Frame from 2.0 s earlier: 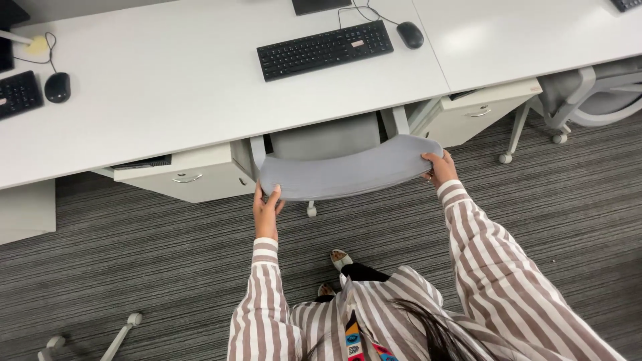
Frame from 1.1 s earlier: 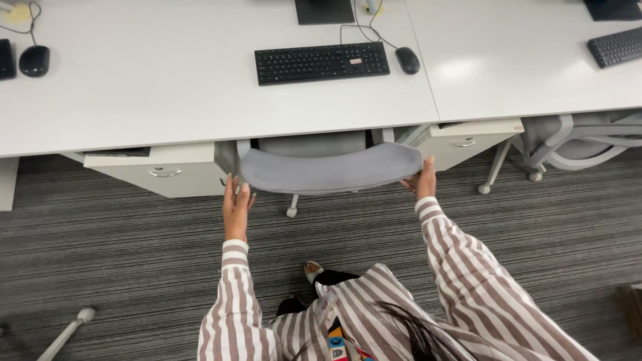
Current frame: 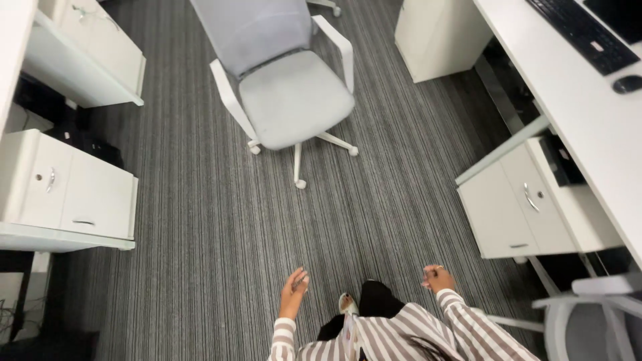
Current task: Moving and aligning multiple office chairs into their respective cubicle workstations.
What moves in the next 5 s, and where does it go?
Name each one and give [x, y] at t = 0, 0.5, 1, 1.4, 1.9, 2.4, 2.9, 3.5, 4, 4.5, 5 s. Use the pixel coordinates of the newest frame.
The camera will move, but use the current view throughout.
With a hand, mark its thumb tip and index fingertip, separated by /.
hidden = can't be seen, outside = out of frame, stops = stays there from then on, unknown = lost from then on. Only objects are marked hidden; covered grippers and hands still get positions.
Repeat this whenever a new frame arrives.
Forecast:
grey office chair with white arms: [281, 80] [281, 80] [281, 80] [281, 80] [336, 154] [349, 180] [297, 179] [309, 167] [363, 160] [400, 137] [455, 113]
left hand: [306, 278]/[302, 267] [239, 246]/[235, 239] [190, 171]/[189, 165] [202, 133]/[202, 127] [264, 80]/[250, 59] [264, 130]/[256, 126] [199, 75]/[206, 76] [225, 108]/[231, 99] [306, 95]/[311, 84] [359, 65]/[362, 62] [426, 43]/[425, 42]
right hand: [430, 270]/[425, 268] [359, 211]/[359, 213] [268, 147]/[265, 148] [275, 166]/[272, 165] [252, 185]/[252, 188] [274, 191]/[261, 200] [241, 219]/[238, 230] [281, 245]/[291, 256] [356, 236]/[364, 250] [408, 204]/[415, 215] [471, 173]/[476, 187]

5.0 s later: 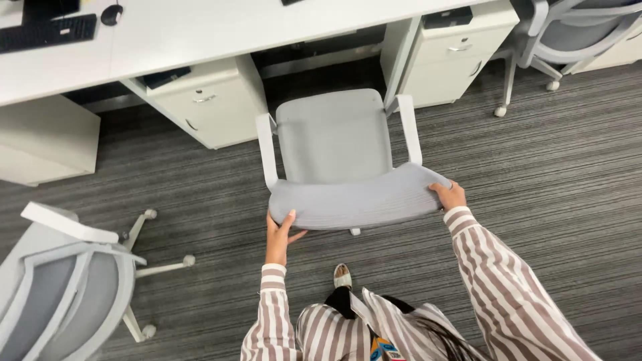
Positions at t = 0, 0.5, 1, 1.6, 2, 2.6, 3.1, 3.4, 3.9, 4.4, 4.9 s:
grey office chair with white arms: [341, 165] [333, 121] [335, 110] [334, 107] [335, 98] [332, 94] [334, 95] [334, 98] [452, 82] stops
left hand: [293, 211]/[277, 199] [283, 141]/[273, 136] [285, 115]/[274, 112] [280, 103]/[269, 101] [277, 88]/[265, 88] [271, 75]/[260, 75] [272, 78]/[261, 77] [271, 79]/[259, 79] [299, 188]/[295, 185] [352, 299]/[344, 294] outside
right hand: [431, 185]/[439, 180] [417, 130]/[426, 128] [417, 106]/[426, 104] [411, 92]/[418, 93] [406, 75]/[412, 77] [401, 67]/[409, 70] [403, 69]/[409, 74] [402, 69]/[411, 77] [402, 113]/[394, 122] [391, 182]/[387, 184] [325, 232]/[324, 236]

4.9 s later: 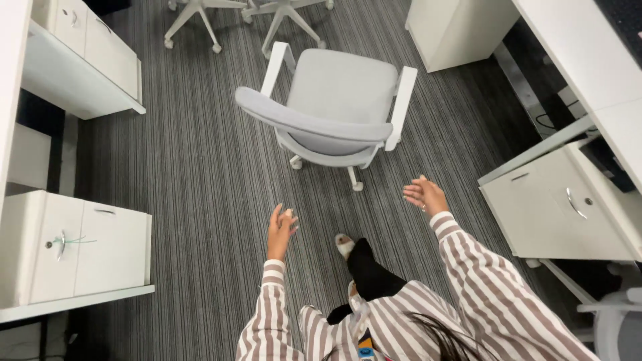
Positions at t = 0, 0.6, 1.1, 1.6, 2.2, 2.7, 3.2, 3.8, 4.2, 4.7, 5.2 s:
grey office chair with white arms: [331, 110] [329, 73] [362, 71] [421, 72] [502, 81] [554, 73] [578, 67] [579, 74] [576, 81] [562, 85] outside
left hand: [288, 212]/[282, 202] [276, 124]/[257, 117] [306, 113]/[288, 102] [360, 83]/[345, 70] [448, 61]/[436, 49] [508, 41]/[500, 30] [551, 20]/[542, 15] [580, 4]/[570, 1] [584, 0]/outside outside [483, 64]/[477, 65]
right hand: [423, 179]/[414, 180] [393, 135]/[400, 142] [417, 164]/[423, 169] [454, 171]/[461, 178] [515, 178]/[518, 187] [561, 161]/[562, 172] [600, 143]/[600, 156] [628, 133]/[624, 150] [637, 126]/[632, 147] outside/[626, 140] [545, 155]/[537, 156]

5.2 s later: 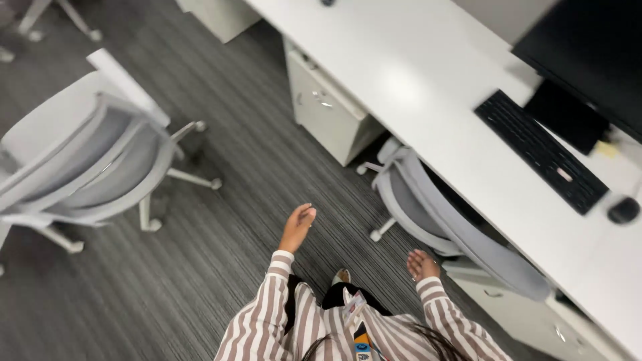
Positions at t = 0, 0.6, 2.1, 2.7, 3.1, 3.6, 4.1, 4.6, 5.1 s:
grey office chair with white arms: [85, 155] [85, 155] [213, 306] [264, 269] [284, 239] [312, 209] [346, 166] [371, 149] [382, 130]
left hand: [311, 212]/[310, 204] [245, 318]/[241, 306] outside outside [221, 344]/[204, 328] [241, 282]/[223, 265] [273, 197]/[257, 184] [301, 148]/[288, 135] [321, 93]/[312, 85]
right hand: [420, 249]/[415, 249] [368, 272]/[364, 271] [311, 302]/[321, 274] [363, 298]/[375, 274] [382, 276]/[396, 256] [404, 258]/[416, 244] [419, 226]/[436, 216] [432, 203]/[452, 199] [436, 167]/[455, 172]

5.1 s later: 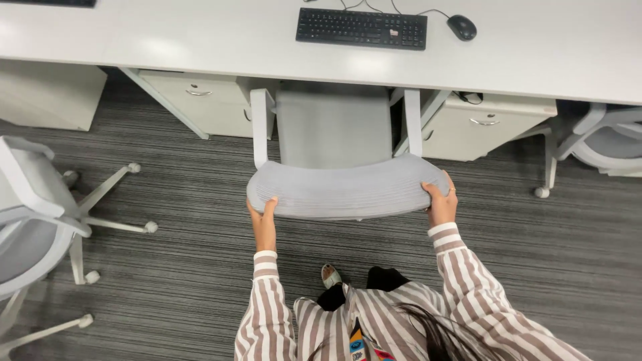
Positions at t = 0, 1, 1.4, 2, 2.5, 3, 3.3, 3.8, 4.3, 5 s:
grey office chair with white arms: [339, 158] [342, 162] [343, 159] [392, 145] [392, 145] [392, 145] hidden hidden hidden hidden
left hand: [274, 199]/[254, 188] [272, 173]/[252, 166] [269, 167]/[251, 162] [282, 212]/[272, 202] [297, 301]/[289, 292] outside outside outside outside outside
right hand: [426, 185]/[441, 172] [431, 185]/[443, 174] [435, 182]/[443, 173] [432, 188]/[416, 189] [370, 207]/[363, 210] [332, 294]/[330, 299] outside outside [296, 339]/[295, 339] [337, 293]/[334, 281]

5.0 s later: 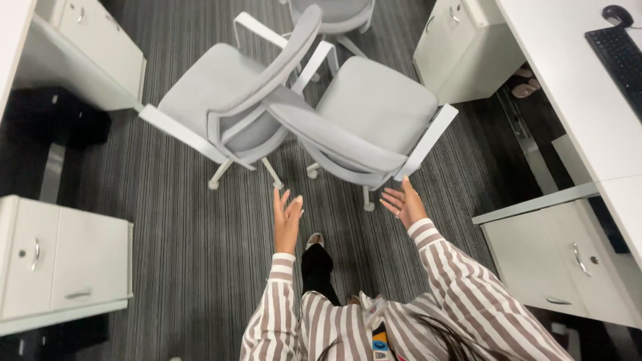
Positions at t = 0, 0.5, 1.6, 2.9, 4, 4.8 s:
grey office chair with white arms: [361, 120] [374, 148] [431, 170] [498, 148] [581, 131] [593, 122]
left hand: [298, 199]/[274, 187] [301, 177]/[275, 162] [375, 195]/[341, 169] [443, 139]/[416, 117] [550, 102]/[514, 78] [586, 89]/[548, 58]
right hand: [407, 176]/[400, 181] [409, 207]/[415, 206] [474, 245]/[486, 240] [512, 229]/[519, 233] [599, 209]/[598, 215] [627, 201]/[619, 209]

